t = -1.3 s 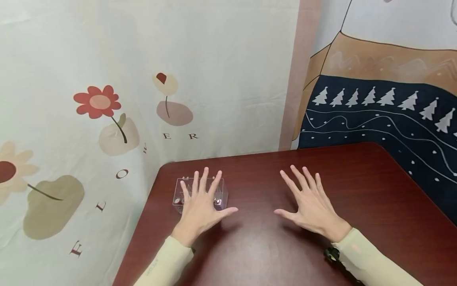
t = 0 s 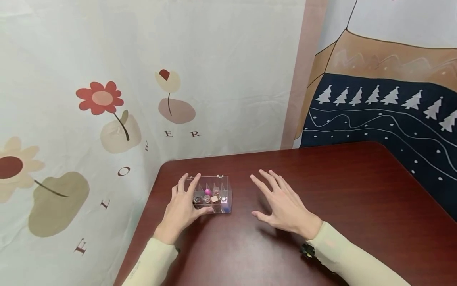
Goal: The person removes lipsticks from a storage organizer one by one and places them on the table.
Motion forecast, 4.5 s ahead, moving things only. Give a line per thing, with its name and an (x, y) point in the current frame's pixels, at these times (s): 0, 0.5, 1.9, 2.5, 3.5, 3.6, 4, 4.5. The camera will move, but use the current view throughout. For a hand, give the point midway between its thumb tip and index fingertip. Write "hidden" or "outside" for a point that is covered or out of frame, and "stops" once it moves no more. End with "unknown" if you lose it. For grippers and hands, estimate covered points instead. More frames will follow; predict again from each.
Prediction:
clear acrylic lipstick organizer: (206, 195) (211, 196) (234, 197) (243, 197) (260, 194) (261, 194) (265, 194) (270, 194)
clear rose-gold lipstick: (216, 192) (220, 192) (241, 193) (252, 192) (270, 190) (270, 190) (274, 190) (279, 190)
hot pink lipstick: (208, 192) (212, 193) (232, 195) (244, 194) (261, 191) (261, 192) (265, 191) (269, 191)
pink and blue gradient lipstick: (225, 204) (229, 204) (252, 204) (264, 203) (282, 202) (282, 203) (286, 202) (291, 203)
left hand: (199, 192) (201, 193) (212, 196) (222, 196) (240, 193) (241, 193) (244, 193) (250, 192)
right hand: (246, 195) (232, 196) (241, 192) (252, 192) (270, 191) (271, 191) (274, 191) (279, 191)

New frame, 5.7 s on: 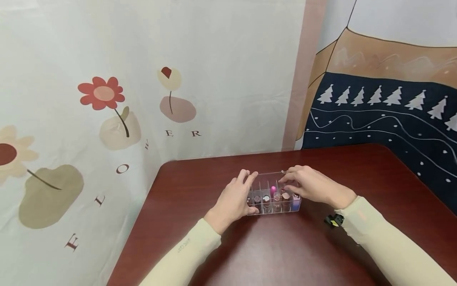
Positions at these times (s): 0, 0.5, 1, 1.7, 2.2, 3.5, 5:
clear rose-gold lipstick: (283, 189) (283, 189) (282, 189) (282, 188) (285, 183) (301, 169) (309, 176)
right hand: (277, 188) (278, 190) (276, 190) (276, 189) (279, 183) (297, 165) (303, 173)

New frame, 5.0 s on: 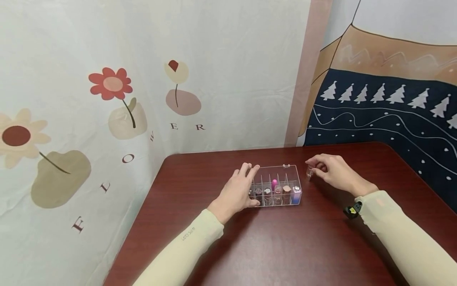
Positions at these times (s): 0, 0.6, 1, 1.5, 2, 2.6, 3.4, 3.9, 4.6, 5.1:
right hand: (304, 168) (299, 164) (286, 166) (272, 175) (267, 181) (267, 184) (267, 185) (268, 184) (270, 180) (271, 176)

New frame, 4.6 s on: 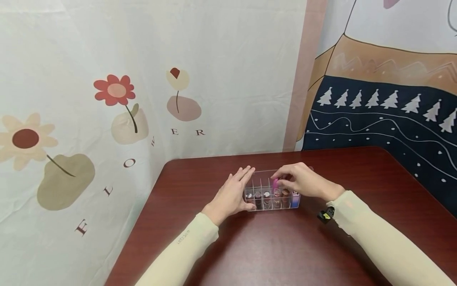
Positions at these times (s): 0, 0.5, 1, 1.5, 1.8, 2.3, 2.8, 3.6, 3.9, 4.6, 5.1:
hot pink lipstick: (275, 185) (276, 182) (279, 177) (288, 170) (293, 167) (301, 164) (312, 162) (320, 162) (320, 166) (317, 172) (317, 174)
right hand: (269, 182) (270, 178) (275, 172) (285, 166) (290, 163) (298, 159) (309, 157) (317, 157) (316, 161) (312, 167) (311, 169)

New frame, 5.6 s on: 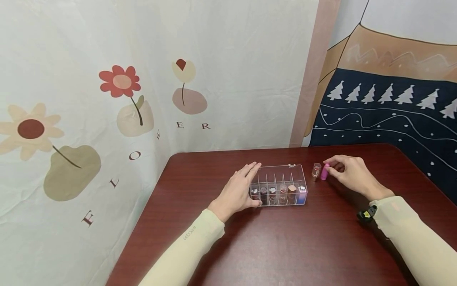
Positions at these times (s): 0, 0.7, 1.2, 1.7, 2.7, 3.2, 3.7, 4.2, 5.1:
right hand: (319, 167) (320, 165) (313, 171) (302, 180) (291, 194) stops

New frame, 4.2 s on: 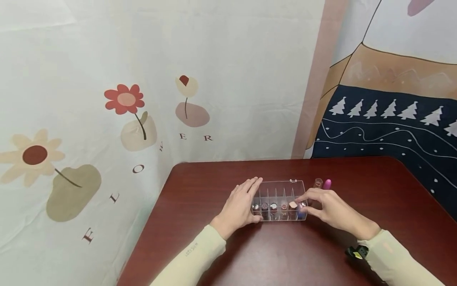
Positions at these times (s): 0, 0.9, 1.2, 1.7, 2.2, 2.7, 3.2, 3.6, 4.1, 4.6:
pink and blue gradient lipstick: (302, 210) (303, 209) (303, 209) (303, 206) (304, 203) (305, 200) (305, 196) (306, 192) (315, 186) (325, 180)
right hand: (293, 208) (296, 207) (297, 206) (297, 204) (299, 201) (299, 198) (300, 194) (301, 190) (311, 183) (323, 176)

